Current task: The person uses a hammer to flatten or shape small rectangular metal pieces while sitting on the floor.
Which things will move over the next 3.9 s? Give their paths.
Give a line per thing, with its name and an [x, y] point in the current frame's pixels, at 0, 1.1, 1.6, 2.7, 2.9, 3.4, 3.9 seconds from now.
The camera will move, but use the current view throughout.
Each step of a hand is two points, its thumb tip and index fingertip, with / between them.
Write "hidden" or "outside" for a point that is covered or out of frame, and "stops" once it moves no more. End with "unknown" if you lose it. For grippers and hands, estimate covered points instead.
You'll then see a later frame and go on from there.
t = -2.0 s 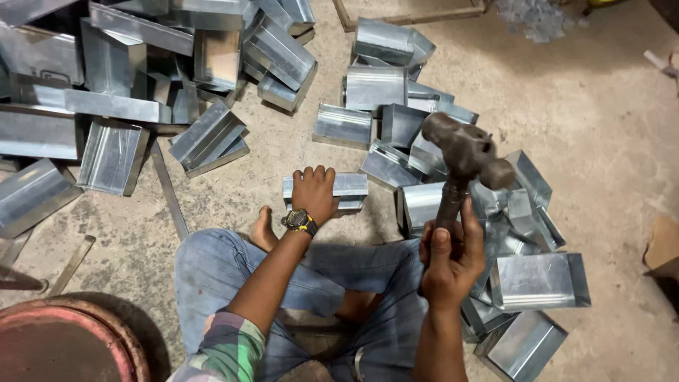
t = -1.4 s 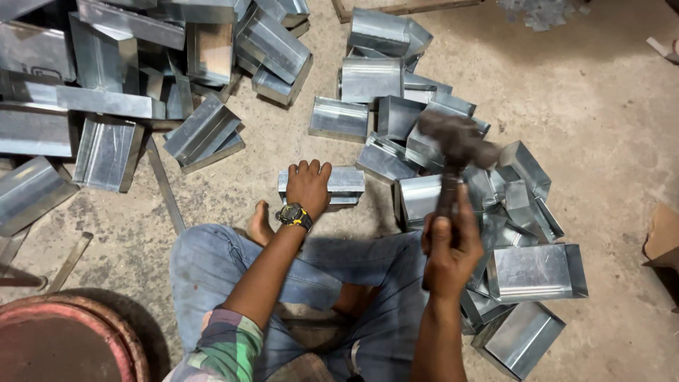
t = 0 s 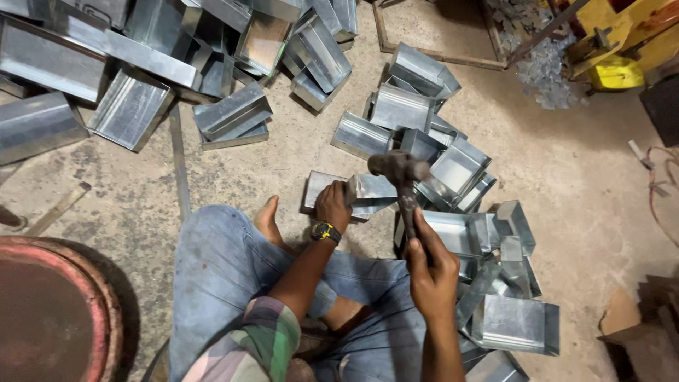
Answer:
ball-peen hammer: [405, 193] [390, 197] [409, 215] [369, 196] [421, 167] [365, 194] [364, 207]
rectangular sheet-metal tray: [373, 193] [367, 183] [339, 192] [370, 195] [369, 196] [366, 191] [364, 189]
left hand: [346, 202]/[341, 184] [342, 192]/[341, 176] [344, 191]/[350, 175] [326, 198]/[320, 180] [326, 202]/[323, 184] [323, 194]/[318, 179] [323, 199]/[316, 175]
right hand: [412, 243]/[418, 216] [393, 235]/[401, 210] [402, 247]/[412, 229] [376, 221]/[373, 193] [419, 215]/[431, 186] [370, 234]/[372, 211] [360, 241]/[366, 220]

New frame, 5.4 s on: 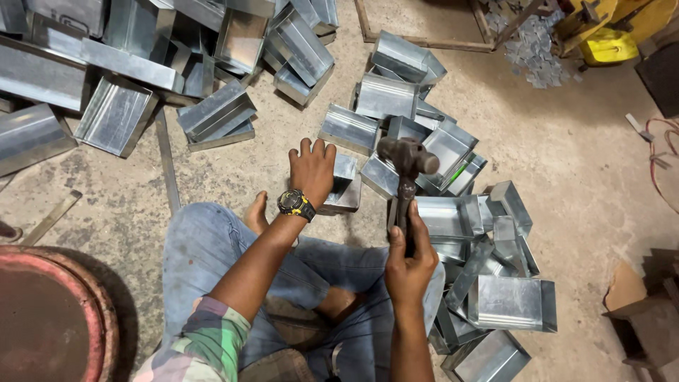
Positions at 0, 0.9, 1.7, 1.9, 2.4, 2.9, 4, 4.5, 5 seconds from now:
ball-peen hammer: [405, 185] [393, 234] [387, 233] [385, 237] [373, 239] [373, 232] [386, 227] [438, 212] [386, 210]
rectangular sheet-metal tray: [333, 175] [332, 174] hidden hidden hidden [354, 51] stops
rectangular sheet-metal tray: [349, 129] [349, 129] [349, 129] [349, 129] [349, 129] [349, 129] [334, 184] [337, 175] [335, 173]
left hand: [328, 160]/[328, 155] [295, 190]/[287, 176] outside [293, 52]/[281, 46] [296, 172]/[295, 179] [338, 152]/[330, 128] [330, 189]/[322, 164] [336, 172]/[324, 145] [333, 176]/[325, 144]
right hand: [394, 229]/[410, 205] [384, 252]/[397, 239] [380, 249]/[392, 235] [377, 254]/[388, 238] [368, 258]/[379, 240] [367, 258]/[378, 239] [381, 249]/[389, 233] [411, 238]/[426, 230] [384, 238]/[394, 223]

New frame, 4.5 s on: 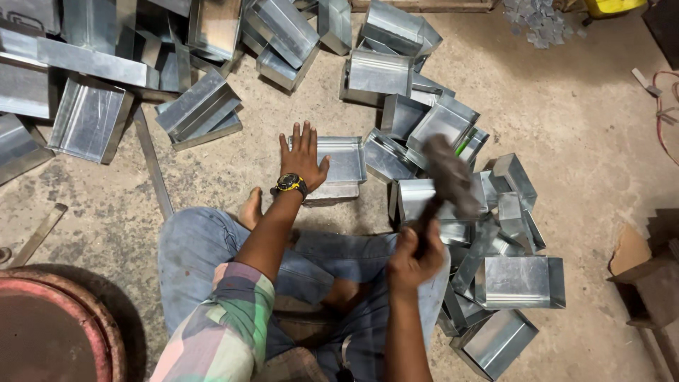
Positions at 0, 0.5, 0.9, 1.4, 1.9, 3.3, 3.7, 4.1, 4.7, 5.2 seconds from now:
ball-peen hammer: [437, 202] [382, 197] [432, 198] [389, 200] [410, 196] [383, 186] [391, 197] [431, 190] [389, 182] [389, 183]
rectangular sheet-metal tray: [328, 160] [325, 159] [321, 186] [326, 191] [325, 159] [322, 184] [325, 190] [329, 174] [323, 172] [320, 173]
left hand: [327, 158]/[311, 128] [324, 162]/[313, 128] [315, 193]/[309, 156] [323, 172]/[317, 162] [342, 172]/[325, 133] [339, 199]/[331, 175] [327, 174]/[331, 159] [322, 166]/[325, 154] [323, 178]/[324, 158] [318, 174]/[321, 157]
right hand: [409, 231]/[425, 222] [382, 226]/[391, 210] [402, 238]/[420, 226] [386, 229]/[397, 211] [401, 229]/[415, 212] [381, 225]/[392, 203] [387, 225]/[397, 208] [413, 223]/[429, 205] [394, 205]/[406, 187] [388, 215]/[396, 196]

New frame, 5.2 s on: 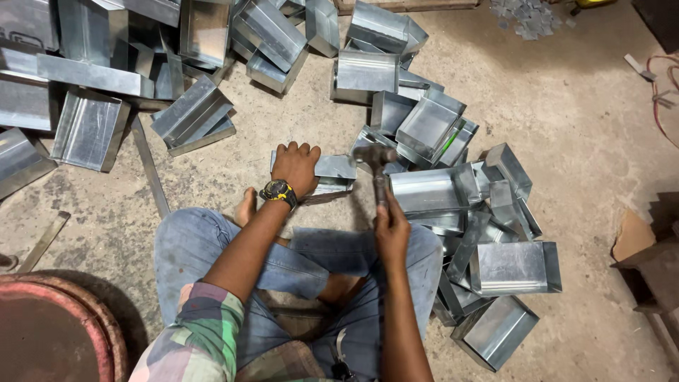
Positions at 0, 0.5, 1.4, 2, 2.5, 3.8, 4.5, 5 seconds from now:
ball-peen hammer: [379, 178] [375, 188] [333, 175] [377, 153] [371, 166] [416, 175] [376, 184] [433, 185]
rectangular sheet-metal tray: [313, 172] [315, 171] [334, 172] [319, 171] [319, 170] [310, 172] [308, 174] [341, 167]
left hand: [312, 173]/[313, 158] [298, 170]/[297, 139] [294, 179]/[288, 163] [312, 156]/[314, 149] [308, 161]/[313, 148] [312, 180]/[307, 159] [312, 175]/[306, 157] [311, 185]/[307, 166]
right hand: [380, 209]/[387, 191] [381, 218]/[390, 198] [336, 205]/[338, 196] [373, 187]/[385, 168] [378, 200]/[390, 177] [396, 215]/[413, 193] [370, 217]/[381, 198] [414, 232]/[429, 203]

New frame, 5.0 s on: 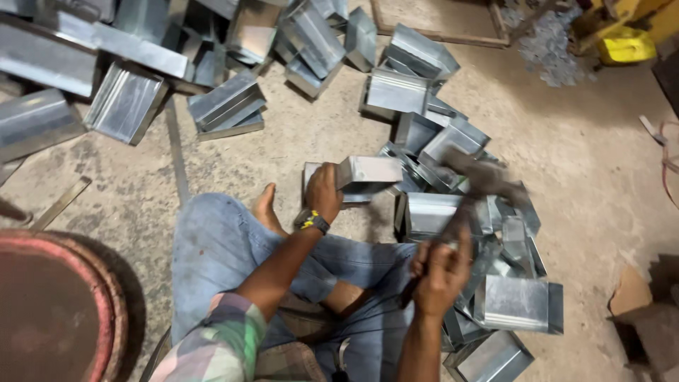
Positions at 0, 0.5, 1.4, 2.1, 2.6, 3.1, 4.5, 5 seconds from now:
ball-peen hammer: [467, 206] [378, 181] [489, 198] [397, 204] [411, 204] [415, 203] [374, 225] [375, 224]
rectangular sheet-metal tray: [368, 175] [369, 175] [332, 184] [341, 185] [358, 178] [350, 184] hidden hidden
rectangular sheet-metal tray: [398, 91] [398, 91] [398, 91] [398, 91] [398, 91] [398, 91] [375, 113] [348, 134]
left hand: [336, 187]/[336, 168] [339, 190]/[333, 173] [337, 187]/[340, 170] [337, 183]/[343, 164] [319, 192]/[313, 177] [324, 197]/[322, 208] [354, 148]/[359, 134] [347, 158]/[345, 145]
right hand: [443, 248]/[459, 222] [387, 217]/[394, 191] [457, 238]/[481, 218] [388, 233]/[399, 216] [392, 242]/[413, 220] [403, 228]/[417, 215] [366, 249]/[379, 232] [366, 248]/[380, 232]

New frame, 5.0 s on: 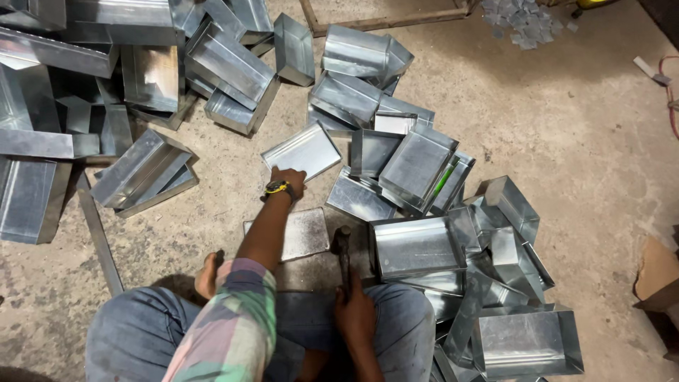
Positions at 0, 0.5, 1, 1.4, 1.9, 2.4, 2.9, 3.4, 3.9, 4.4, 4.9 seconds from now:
ball-peen hammer: [344, 259] [344, 249] [382, 247] [350, 253] [349, 227] [378, 243] [394, 251] [377, 238] [367, 238] [442, 264] [358, 239]
rectangular sheet-metal tray: [301, 155] [268, 198] [283, 219] [284, 215] [285, 231] [310, 227] [293, 207] [292, 222] [284, 233] stops
left hand: [304, 183]/[301, 168] [263, 234]/[268, 227] [294, 210]/[268, 179] [295, 210]/[272, 179] [293, 238]/[273, 200] [287, 224]/[286, 206] [308, 220]/[290, 185] [310, 241]/[297, 211] [291, 222]/[285, 203] [295, 239]/[289, 214] [290, 237]/[288, 214]
right hand: [338, 289]/[352, 265] [345, 280]/[356, 260] [371, 297]/[387, 271] [354, 284]/[362, 260] [346, 271]/[357, 245] [377, 270]/[387, 250] [377, 301]/[393, 274] [371, 296]/[384, 269] [369, 276]/[377, 255] [414, 321]/[434, 287] [363, 276]/[373, 253]

